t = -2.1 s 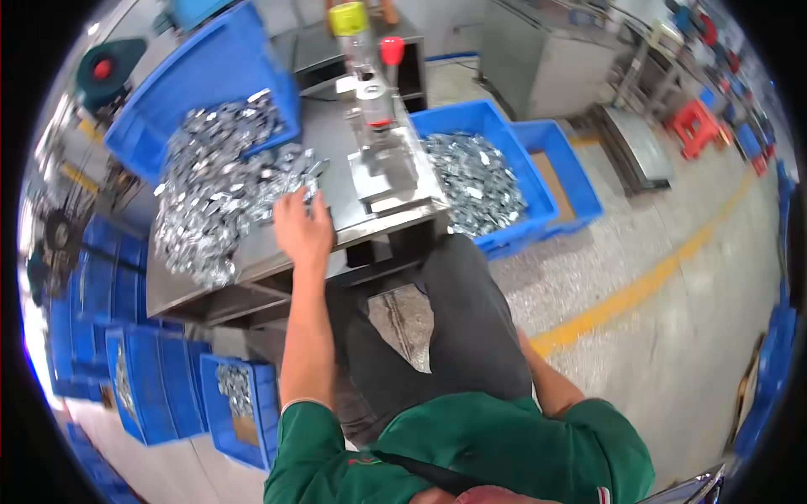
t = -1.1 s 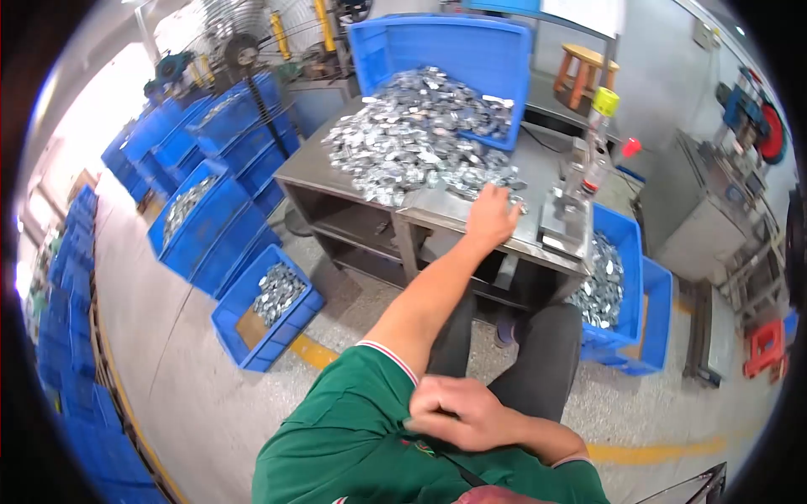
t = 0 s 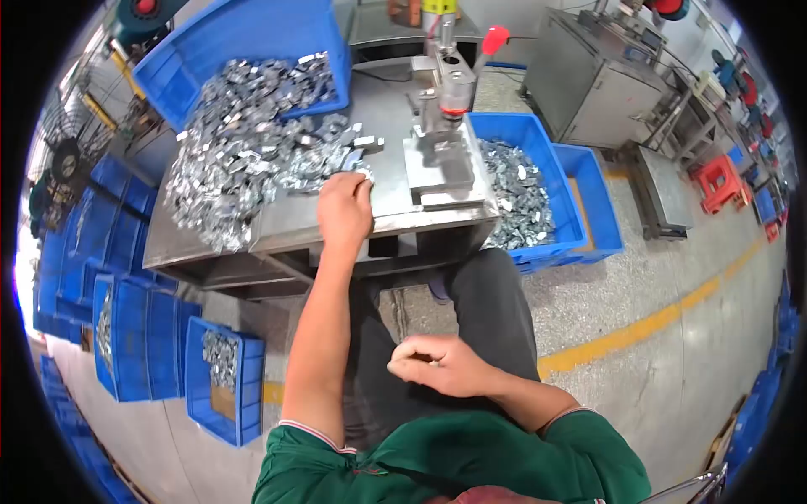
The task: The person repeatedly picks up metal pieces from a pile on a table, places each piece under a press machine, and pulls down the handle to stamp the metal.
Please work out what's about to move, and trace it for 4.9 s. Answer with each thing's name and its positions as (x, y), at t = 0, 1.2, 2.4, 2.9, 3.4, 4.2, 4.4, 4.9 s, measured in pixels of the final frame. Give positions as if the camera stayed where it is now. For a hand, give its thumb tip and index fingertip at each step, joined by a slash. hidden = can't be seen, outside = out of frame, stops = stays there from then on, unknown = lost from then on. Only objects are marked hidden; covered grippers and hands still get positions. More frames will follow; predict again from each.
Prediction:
press lever with red knob: (494, 40) (494, 40) (499, 53) (498, 55) (498, 52) (499, 54) (501, 69) (496, 48)
small metal bracket: (366, 178) (416, 153) (440, 137) (442, 138) (456, 140) (451, 137) stops
left hand: (368, 182)/(363, 178) (410, 167)/(407, 159) (431, 155)/(429, 148) (432, 155)/(430, 149) (442, 158)/(441, 151) (440, 153)/(438, 147) (440, 153)/(438, 147) (370, 148)/(367, 130)
right hand: (397, 369)/(394, 368) (525, 58)/(523, 47) (535, 51)/(508, 39) (532, 48)/(506, 38) (545, 56)/(506, 41) (546, 58)/(506, 42) (543, 56)/(504, 45) (530, 49)/(504, 40)

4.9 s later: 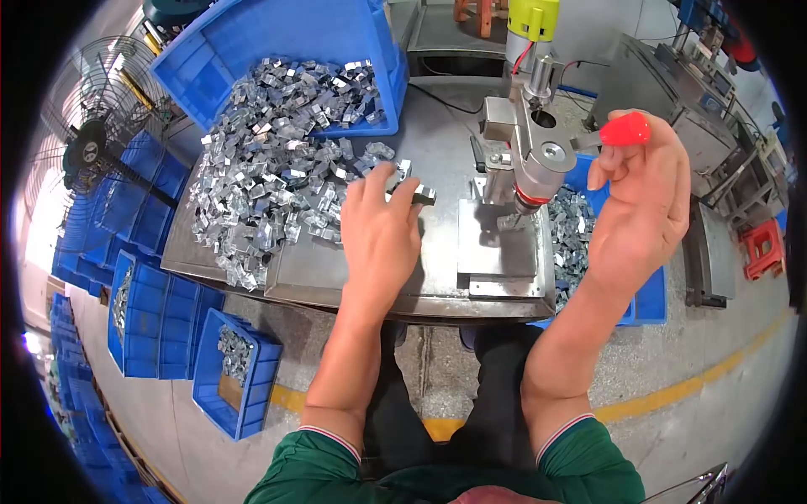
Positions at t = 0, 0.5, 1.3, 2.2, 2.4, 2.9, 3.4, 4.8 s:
small metal bracket: (422, 194) (427, 202) (484, 233) (507, 220) (509, 221) (517, 228) (525, 230) (519, 222)
left hand: (416, 209)/(414, 186) (424, 210)/(430, 200) (478, 242)/(482, 224) (495, 235)/(496, 224) (496, 234)/(497, 224) (497, 238)/(499, 229) (505, 240)/(506, 230) (409, 244)/(396, 225)
right hand: (675, 153)/(635, 116) (656, 147)/(630, 111) (674, 158)/(629, 110) (684, 168)/(632, 111) (685, 167)/(633, 112) (698, 170)/(636, 115) stops

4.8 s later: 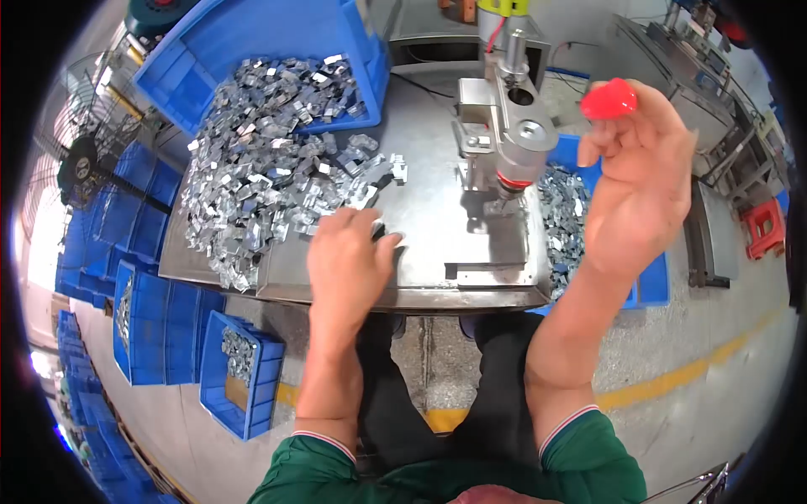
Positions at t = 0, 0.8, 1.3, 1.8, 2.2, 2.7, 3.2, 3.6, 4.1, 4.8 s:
press lever with red knob: (608, 101) (607, 91) (607, 98) (607, 100) (608, 128) (606, 106) (609, 137) (607, 113) (608, 89) (606, 87)
small metal bracket: (377, 231) (473, 220) (496, 211) (496, 209) (496, 207) (509, 218) (510, 216) (505, 207) (497, 208) (506, 207)
left hand: (393, 236)/(379, 218) (461, 216)/(457, 201) (481, 227)/(480, 217) unknown
right hand: (690, 140)/(626, 82) (669, 131)/(614, 82) (678, 140)/(614, 81) (686, 144)/(616, 80) (687, 138)/(620, 91) (700, 153)/(618, 83) (690, 143)/(620, 93) (702, 157)/(622, 84) (698, 144)/(628, 73) (674, 125)/(616, 75)

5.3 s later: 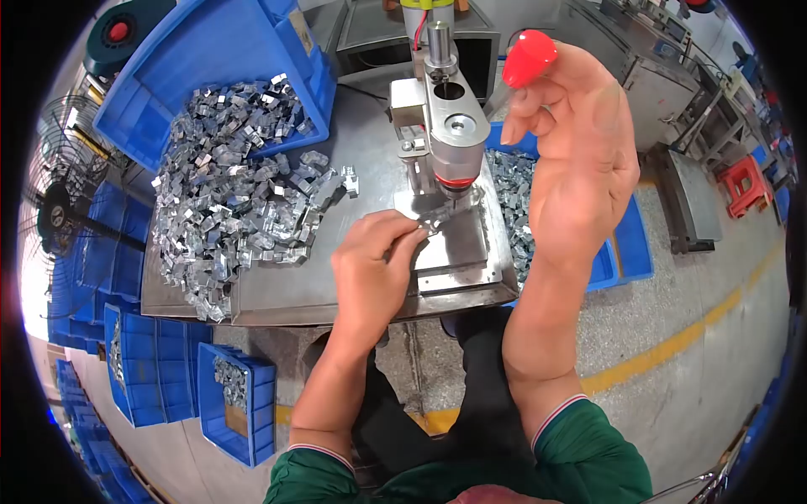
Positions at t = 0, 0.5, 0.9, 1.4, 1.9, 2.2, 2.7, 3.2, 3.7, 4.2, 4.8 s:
press lever with red knob: (528, 59) (532, 68) (540, 98) (537, 91) (543, 123) (535, 83) (539, 97) (533, 63) (530, 60) (530, 56) (535, 71)
small metal bracket: (432, 220) (454, 217) (456, 218) (451, 210) (451, 210) (463, 218) (464, 217) (456, 221) (456, 221) (456, 221) hidden
small metal bracket: hidden hidden hidden hidden hidden hidden hidden (374, 233) (374, 233) (410, 234) (455, 217)
left hand: (414, 235)/(411, 225) (435, 231)/(434, 219) (434, 231)/(435, 219) (434, 226)/(431, 217) (433, 226)/(430, 216) (442, 229)/(443, 219) (444, 229)/(444, 218) (382, 239)/(374, 223) (364, 244)/(359, 236) (391, 243)/(386, 236) (443, 230)/(439, 222)
right hand: (613, 98)/(537, 50) (620, 101)/(539, 51) (624, 104)/(541, 59) (635, 111)/(548, 56) (619, 107)/(548, 67) (643, 114)/(547, 56) (644, 117)/(546, 58) (659, 106)/(577, 53) (618, 92)/(545, 45) (618, 100)/(538, 47) (624, 106)/(542, 52)

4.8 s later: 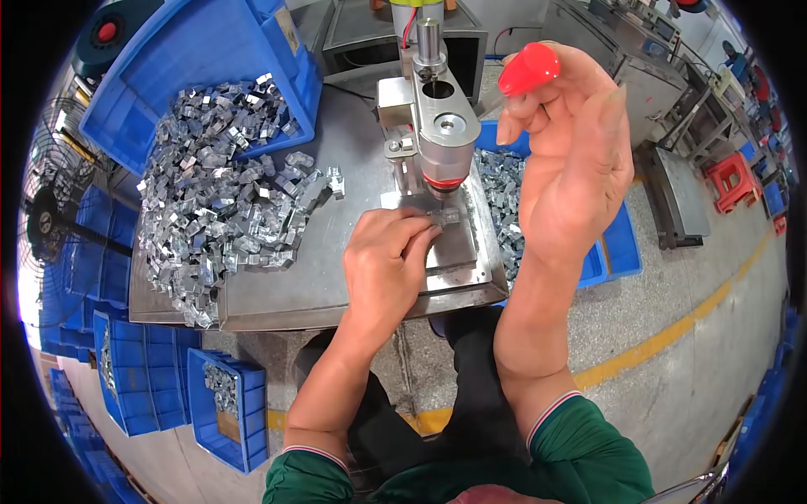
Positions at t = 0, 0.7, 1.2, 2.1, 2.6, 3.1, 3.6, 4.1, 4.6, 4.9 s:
press lever with red knob: (528, 69) (533, 97) (531, 89) (531, 86) (529, 69) (524, 68) (523, 54) (521, 57) (529, 83) (537, 123)
small metal bracket: (444, 218) (442, 216) (439, 209) (460, 217) (472, 220) (472, 220) (472, 220) (472, 220) hidden hidden
small metal bracket: (335, 183) (335, 183) (335, 183) (335, 183) (335, 183) (336, 182) (368, 230) (429, 220) (441, 220) (442, 220)
left hand: (431, 230)/(427, 223) (429, 229)/(425, 221) (427, 224)/(422, 215) (433, 231)/(435, 219) (398, 220)/(398, 204) (350, 197)/(342, 193) (353, 250)/(349, 241) (411, 236)/(411, 225) (420, 235)/(423, 223) (420, 234)/(422, 223)
right hand: (620, 106)/(535, 50) (623, 98)/(539, 66) (634, 108)/(541, 58) (641, 115)/(540, 59) (640, 107)/(552, 47) (604, 90)/(533, 49) (597, 90)/(527, 46) (615, 92)/(528, 43) (627, 97)/(536, 47) (620, 100)/(538, 60)

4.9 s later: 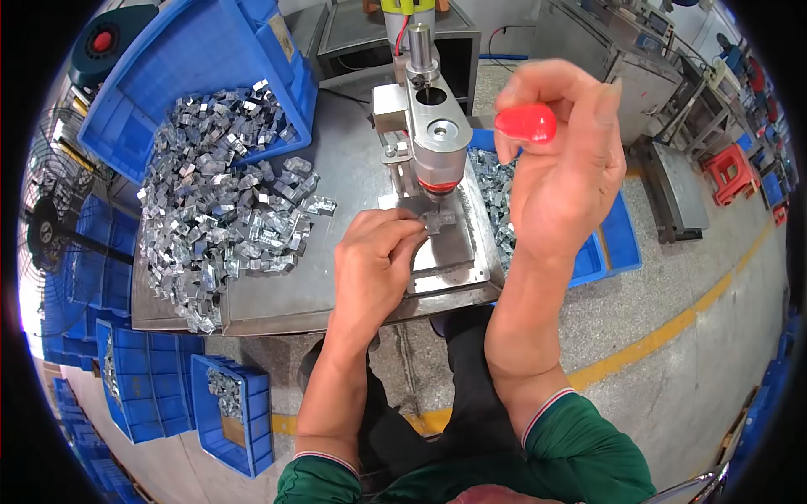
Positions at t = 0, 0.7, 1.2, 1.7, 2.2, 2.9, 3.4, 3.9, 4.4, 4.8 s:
press lever with red knob: (526, 123) (521, 94) (519, 89) (522, 98) (520, 79) (514, 71) (533, 56) (513, 62) (518, 82) (526, 127)
small metal bracket: hidden hidden hidden hidden (361, 253) (361, 253) (413, 241) (456, 222) (434, 211) (435, 207)
left hand: (417, 235)/(419, 224) (417, 229)/(417, 222) (424, 233)/(425, 221) (427, 233)/(430, 221) (355, 264)/(345, 249) (344, 265)/(339, 254) (347, 256)/(345, 252) (408, 247)/(408, 238) (416, 232)/(415, 224) (417, 230)/(415, 222)
right hand: (607, 98)/(526, 62) (624, 101)/(532, 56) (614, 94)/(537, 54) (623, 105)/(531, 62) (627, 88)/(531, 53) (591, 85)/(518, 52) (575, 88)/(524, 72) (585, 92)/(517, 55) (606, 99)/(517, 54) (626, 114)/(516, 71)

